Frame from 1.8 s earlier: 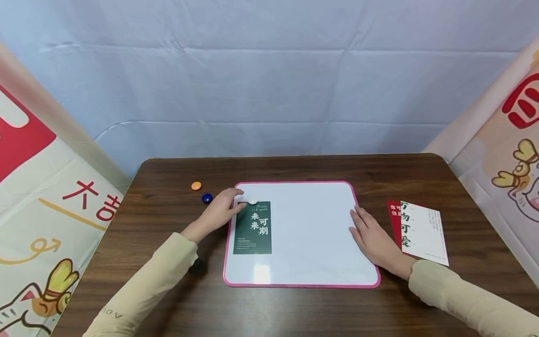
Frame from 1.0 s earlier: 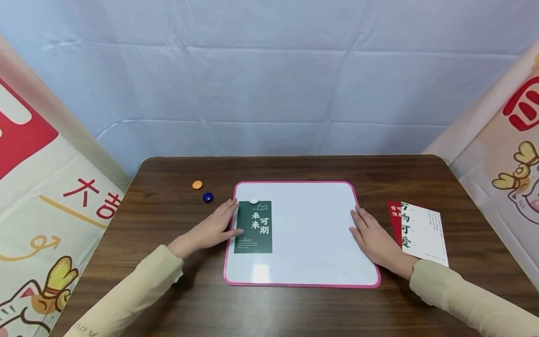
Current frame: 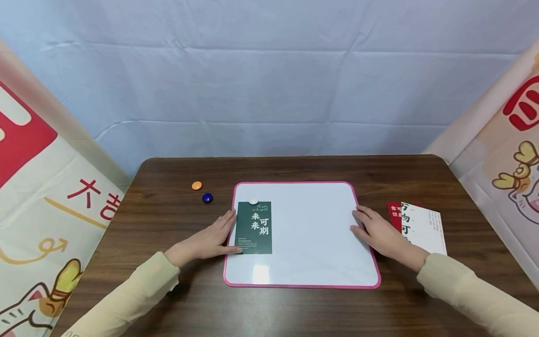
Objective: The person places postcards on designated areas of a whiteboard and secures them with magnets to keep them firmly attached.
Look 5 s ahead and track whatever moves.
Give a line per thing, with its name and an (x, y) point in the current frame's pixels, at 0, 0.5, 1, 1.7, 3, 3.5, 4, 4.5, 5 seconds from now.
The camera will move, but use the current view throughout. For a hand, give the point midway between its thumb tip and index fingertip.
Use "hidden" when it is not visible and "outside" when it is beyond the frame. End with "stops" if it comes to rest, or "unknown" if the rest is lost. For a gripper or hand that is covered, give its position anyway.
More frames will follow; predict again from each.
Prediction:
white postcard with dark calligraphy: (423, 232) (423, 232) (423, 232) (423, 232) (423, 232) (422, 234) (423, 234) (424, 230) (417, 223)
right hand: (358, 221) (372, 210) (388, 201) (419, 203) (443, 226) (438, 234) (437, 234) (448, 229) (435, 218)

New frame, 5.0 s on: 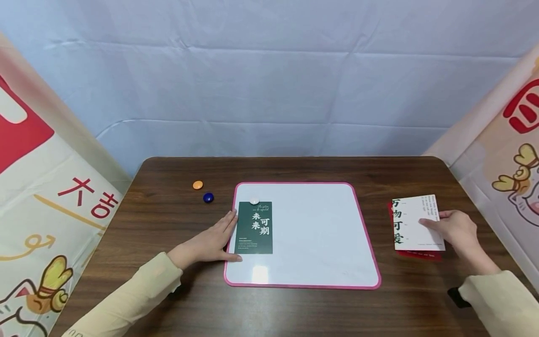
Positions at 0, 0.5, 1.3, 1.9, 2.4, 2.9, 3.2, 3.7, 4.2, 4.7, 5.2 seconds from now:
white postcard with dark calligraphy: (418, 224) (399, 217) (376, 212) (355, 210) (338, 210) (326, 213) (319, 215) (310, 218) (302, 220) (297, 222) (297, 224)
right hand: (435, 219) (418, 214) (395, 207) (372, 203) (355, 203) (344, 205) (336, 208) (326, 211) (319, 213) (313, 215) (314, 218)

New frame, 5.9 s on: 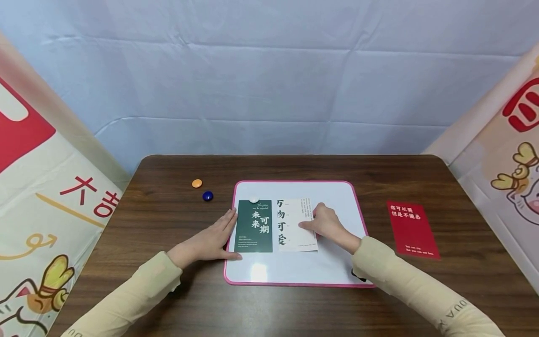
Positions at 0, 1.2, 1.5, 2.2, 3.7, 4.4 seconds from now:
right hand: (313, 221) (337, 219) (345, 222) (356, 231) stops

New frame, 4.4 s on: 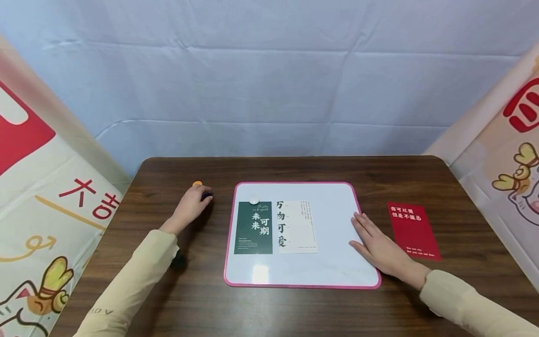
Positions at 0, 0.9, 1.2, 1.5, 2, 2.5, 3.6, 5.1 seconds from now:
round blue magnet: (207, 197) (208, 197) (208, 198) (210, 199) (214, 199) (222, 196) (245, 189) (275, 192)
left hand: (218, 193) (215, 194) (214, 195) (215, 197) (220, 196) (228, 192) (252, 188) (282, 190)

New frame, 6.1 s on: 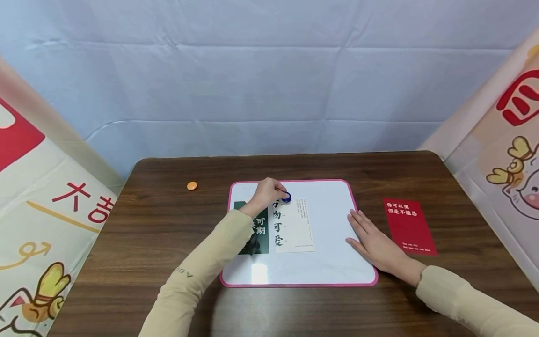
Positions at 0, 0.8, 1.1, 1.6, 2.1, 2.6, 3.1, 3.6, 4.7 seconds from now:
left hand: (294, 194) (297, 195) (296, 194) (295, 198) (286, 203) (273, 206) (262, 210) (251, 219) (242, 239)

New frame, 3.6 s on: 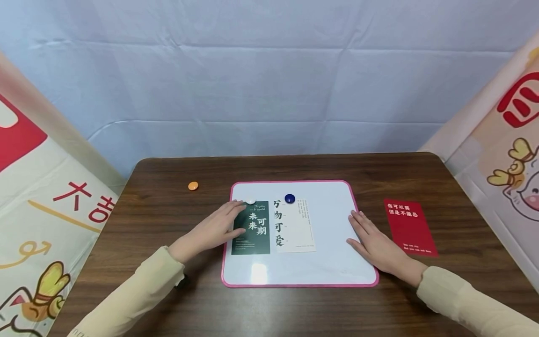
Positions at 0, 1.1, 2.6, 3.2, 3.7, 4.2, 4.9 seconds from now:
left hand: (252, 219) (243, 239) unknown
right hand: (353, 232) (354, 231) (400, 210) (416, 219) (420, 225) stops

